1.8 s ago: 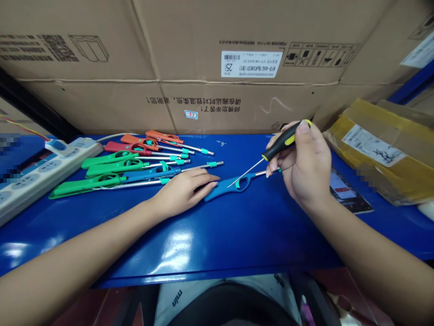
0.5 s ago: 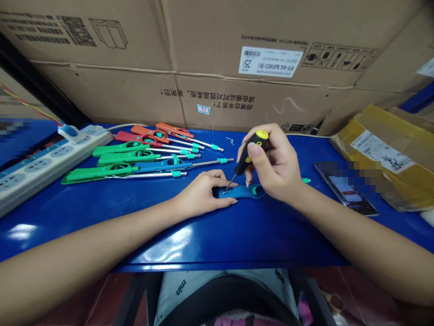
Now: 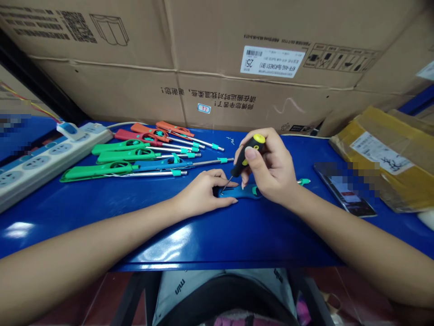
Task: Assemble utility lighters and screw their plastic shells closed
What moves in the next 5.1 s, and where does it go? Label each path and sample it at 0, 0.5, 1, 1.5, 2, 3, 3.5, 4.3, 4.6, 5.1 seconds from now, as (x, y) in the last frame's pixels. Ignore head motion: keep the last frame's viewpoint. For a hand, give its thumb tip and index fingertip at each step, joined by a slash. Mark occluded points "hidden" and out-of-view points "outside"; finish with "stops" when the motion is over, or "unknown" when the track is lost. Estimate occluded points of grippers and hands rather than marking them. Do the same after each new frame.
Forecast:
black and yellow screwdriver: (241, 161) (251, 165) (250, 166) (251, 166) (252, 166) (254, 165) (252, 167) (248, 167) (236, 162) (234, 164)
right hand: (246, 151)/(245, 149) (262, 154)/(257, 151) (262, 157)/(258, 152) (261, 158)/(258, 153) (260, 159)/(259, 152) (265, 157)/(263, 151) (262, 159)/(260, 151) (251, 167)/(250, 154) (234, 161)/(224, 138) (224, 171)/(241, 161)

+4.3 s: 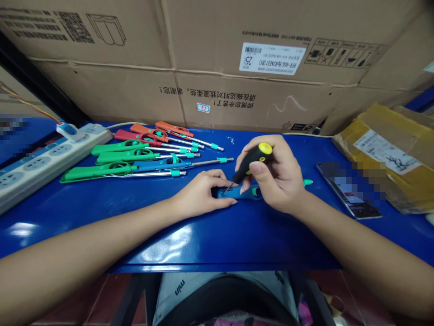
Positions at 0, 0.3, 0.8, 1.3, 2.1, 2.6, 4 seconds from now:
black and yellow screwdriver: (245, 168) (233, 163) (230, 164) (232, 162) (231, 164) (236, 164) (243, 164)
right hand: (248, 167)/(247, 154) (231, 161)/(219, 138) (220, 171)/(237, 161) (220, 164)/(214, 149) (231, 161)/(212, 137) (232, 161)/(224, 136) (243, 160)/(232, 143)

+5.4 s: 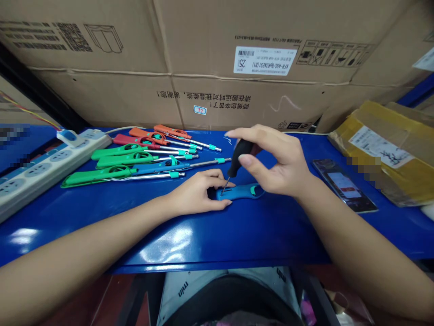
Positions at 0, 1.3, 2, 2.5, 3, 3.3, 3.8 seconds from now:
black and yellow screwdriver: (237, 163) (230, 165) (232, 166) (234, 167) (228, 168) stops
left hand: (231, 203)/(237, 188) (231, 202)/(231, 195) (231, 203)/(234, 191) (232, 202)/(228, 196) (231, 202)/(232, 194) (231, 202)/(229, 198) (231, 202)/(233, 194)
right hand: (239, 160)/(229, 143) (225, 169)/(217, 149) (234, 160)/(222, 148) (233, 163)/(222, 144) (234, 164)/(217, 144) (232, 170)/(213, 152) (233, 169)/(212, 155)

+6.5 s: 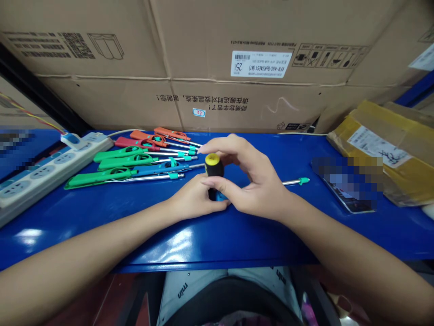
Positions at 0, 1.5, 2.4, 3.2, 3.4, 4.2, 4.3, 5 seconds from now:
black and yellow screwdriver: (215, 174) (247, 135) (238, 157) stops
blue utility lighter: (221, 197) (242, 193) (241, 184) (235, 178) (234, 178) (230, 181) (230, 180) (230, 175)
left hand: (228, 200)/(228, 195) (222, 203)/(227, 191) (227, 189)/(229, 179) (215, 190)/(229, 172) (216, 188)/(229, 173) (220, 191)/(230, 179) (220, 190)/(230, 179) (228, 183)/(227, 169)
right hand: (208, 179)/(197, 158) (258, 137)/(270, 127) (266, 167)/(263, 160) (253, 176)/(249, 176) (252, 177)/(248, 176) (246, 181)/(249, 184) (246, 181)/(249, 184) (243, 173)/(225, 168)

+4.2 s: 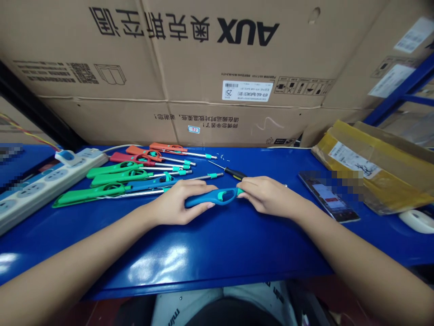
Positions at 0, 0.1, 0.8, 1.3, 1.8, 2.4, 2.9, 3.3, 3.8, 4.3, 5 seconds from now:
blue utility lighter: (222, 196) (222, 195) (222, 190) (264, 155) (265, 150) (270, 150) stops
blue utility lighter: (157, 183) (157, 183) (157, 183) (157, 183) (137, 188) (160, 190) (232, 200) (238, 206) (233, 203) (234, 203) (237, 200)
blue lighter shell half: hidden hidden hidden hidden hidden hidden (226, 196) (229, 196) (225, 187) (225, 183) (225, 183)
teal lighter trigger: hidden hidden hidden hidden hidden hidden hidden hidden (238, 204) (242, 201) (244, 214)
left hand: (213, 205)/(223, 193) (213, 204)/(223, 193) (220, 198)/(220, 183) (198, 186)/(200, 178) (190, 185)/(192, 175) (192, 191)/(197, 180) (215, 210)/(218, 186) (213, 198)/(216, 194) (218, 204)/(220, 195) (216, 209)/(219, 205) (220, 206)/(218, 201)
right hand: (238, 195)/(241, 198) (238, 195)/(241, 197) (235, 187)/(219, 182) (273, 154)/(266, 155) (268, 154)/(270, 145) (210, 187)/(210, 188) (276, 207)/(272, 204) (253, 202)/(258, 202) (240, 202)/(242, 198) (241, 205)/(242, 199) (255, 201)/(261, 202)

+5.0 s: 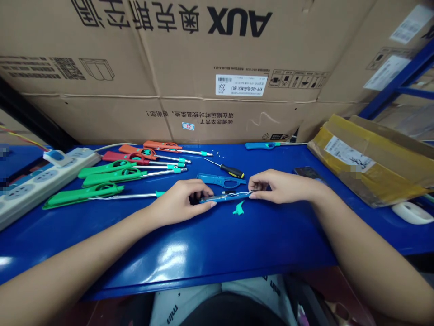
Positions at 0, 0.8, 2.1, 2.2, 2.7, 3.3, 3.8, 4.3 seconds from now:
blue utility lighter: (231, 197) (230, 203) (229, 199) (229, 198) (229, 186) (230, 189) stops
left hand: (214, 204)/(213, 198) (213, 209)/(211, 204) (214, 212)/(213, 202) (213, 207)/(213, 199) (210, 188)/(214, 189) (212, 189)/(217, 188) (213, 193)/(219, 187) (212, 194)/(218, 186)
right hand: (250, 197)/(256, 198) (248, 207)/(255, 203) (251, 194)/(247, 192) (251, 194)/(248, 193) (246, 185)/(245, 185) (238, 193)/(241, 191) (237, 194)/(237, 191) (240, 195)/(236, 191)

